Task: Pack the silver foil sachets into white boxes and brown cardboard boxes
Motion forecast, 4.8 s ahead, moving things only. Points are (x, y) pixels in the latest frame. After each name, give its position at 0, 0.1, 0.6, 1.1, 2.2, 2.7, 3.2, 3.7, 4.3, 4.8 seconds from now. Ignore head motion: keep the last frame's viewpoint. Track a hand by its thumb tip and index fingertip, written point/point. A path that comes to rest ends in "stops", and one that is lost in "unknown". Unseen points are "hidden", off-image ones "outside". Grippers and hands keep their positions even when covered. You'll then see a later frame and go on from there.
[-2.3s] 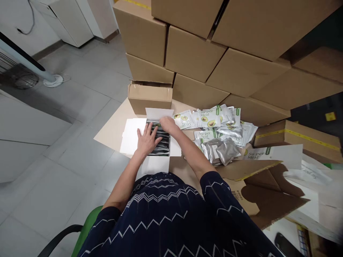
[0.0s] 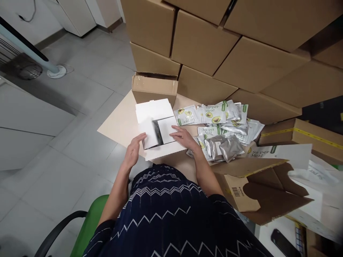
white printed box: (159, 133) (160, 133) (160, 134) (159, 133) (159, 137) (158, 136) (152, 125) (148, 105) stops
left hand: (138, 141)/(147, 137) (147, 144)/(153, 142) (149, 158)/(150, 144) (147, 140)/(137, 130) (138, 134)/(139, 128) (155, 151)/(150, 139) (142, 138)/(143, 126) (139, 114)/(141, 102) (143, 113)/(143, 99) (223, 186)/(235, 192)
right hand: (174, 136)/(169, 136) (174, 136)/(169, 136) (183, 143)/(177, 138) (176, 134)/(180, 121) (172, 133)/(175, 116) (177, 134)/(173, 130) (164, 126)/(164, 119) (158, 107)/(160, 100) (228, 167)/(228, 159) (268, 204)/(267, 200)

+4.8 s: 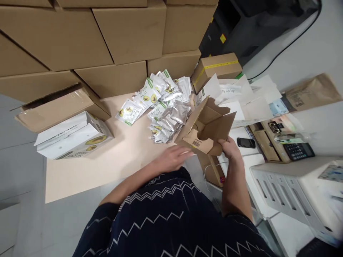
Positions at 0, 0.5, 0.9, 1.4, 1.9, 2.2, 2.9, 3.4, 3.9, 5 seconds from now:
open brown cardboard box: (207, 128) (189, 115) (128, 152) (128, 159) (130, 163) (131, 164) (139, 154) (137, 151) (138, 150) (135, 150)
avocado-print foil sachet: (130, 111) (130, 111) (130, 111) (130, 111) (130, 111) (129, 115) (154, 99) (144, 159) (156, 166) (160, 161)
silver foil sachet: hidden hidden hidden hidden hidden hidden hidden (173, 129) (173, 129) (171, 121)
left hand: (180, 155)/(190, 152) (183, 150)/(184, 145) (147, 181)/(144, 170) (151, 178)/(146, 179) (158, 180)/(151, 174) (155, 180)/(152, 175) (160, 171)/(159, 173) (161, 169)/(156, 172) (160, 171)/(153, 165) (157, 169)/(156, 172)

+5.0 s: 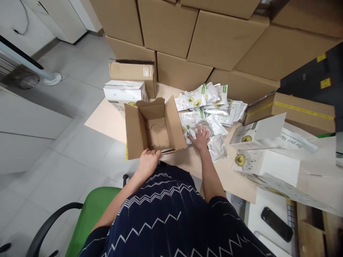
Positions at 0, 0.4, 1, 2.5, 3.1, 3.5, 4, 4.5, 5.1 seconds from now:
silver foil sachet: (200, 130) (199, 130) (196, 120) (159, 151) (163, 148) (165, 148) (166, 148) hidden hidden
silver foil sachet: hidden hidden hidden (197, 129) (197, 129) (197, 129) (208, 120) (154, 134) (155, 140)
left hand: (160, 155)/(157, 157) (159, 156)/(159, 156) (158, 162)/(161, 160) (159, 155)/(158, 151) (158, 155)/(162, 149) stops
right hand: (189, 136)/(199, 126) (194, 140)/(194, 130) (202, 131)/(201, 122) (158, 152)/(159, 154) (185, 134)/(179, 133) (186, 136)/(193, 128) (211, 129)/(213, 127) (164, 138)/(158, 134) (160, 139)/(159, 138)

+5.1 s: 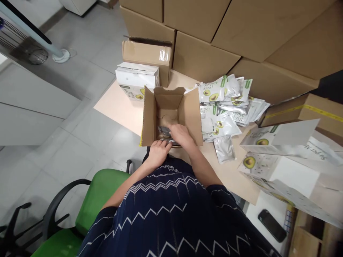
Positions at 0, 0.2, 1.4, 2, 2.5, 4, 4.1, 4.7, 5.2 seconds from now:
silver foil sachet: (166, 131) (164, 132) (176, 140) (177, 139) (176, 139) hidden hidden hidden hidden
silver foil sachet with white label: (224, 148) (224, 148) (224, 148) (227, 150) hidden (170, 128) (171, 135) stops
left hand: (168, 148)/(171, 143) (167, 148)/(170, 144) (171, 146)/(170, 140) (171, 147)/(170, 140) (171, 147)/(170, 139) (170, 145)/(170, 140) (170, 144)/(170, 140) (168, 139)/(169, 136) (165, 136)/(169, 131)
right hand: (171, 132)/(169, 130) (169, 133)/(166, 133) (179, 140)/(173, 136) (212, 142)/(225, 138) unknown

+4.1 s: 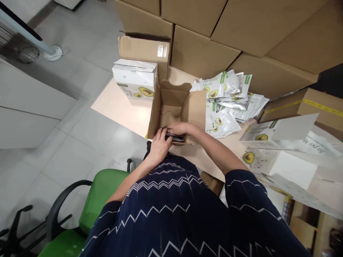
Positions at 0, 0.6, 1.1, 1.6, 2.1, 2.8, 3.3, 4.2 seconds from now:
avocado-print foil sachet: (215, 121) (215, 121) (215, 121) (215, 121) (211, 120) (210, 123) (220, 98) (168, 126)
left hand: (171, 143)/(171, 139) (168, 138)/(170, 135) (166, 135)/(169, 129) (174, 139)/(171, 131) (173, 137)/(171, 132) (173, 138)/(171, 132) (172, 137)/(170, 135) (172, 135)/(168, 132)
right hand: (168, 130)/(169, 132) (174, 136)/(170, 135) (171, 136)/(172, 136) (173, 136)/(173, 135) (208, 114)/(219, 111) (208, 122)/(214, 122) (230, 101)/(232, 98) (169, 129)/(168, 130)

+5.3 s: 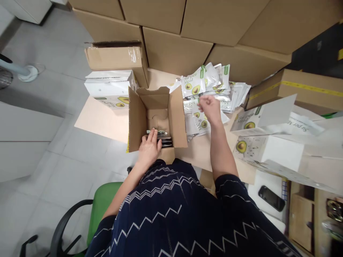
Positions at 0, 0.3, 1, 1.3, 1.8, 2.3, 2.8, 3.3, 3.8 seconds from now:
avocado-print foil sachet: (192, 125) (191, 125) (192, 121) (200, 121) (150, 112) (152, 127) (152, 129) (153, 129) (157, 129)
white and silver foil sachet: hidden hidden (191, 136) (191, 136) (191, 136) hidden hidden hidden (190, 129)
right hand: (196, 100)/(196, 99) (185, 130)/(196, 119) (188, 128)/(192, 113) (207, 121)/(209, 120) (162, 112)/(156, 110) (159, 129)/(157, 130) (157, 131)/(157, 132) (155, 129)/(150, 126) (182, 125)/(180, 116)

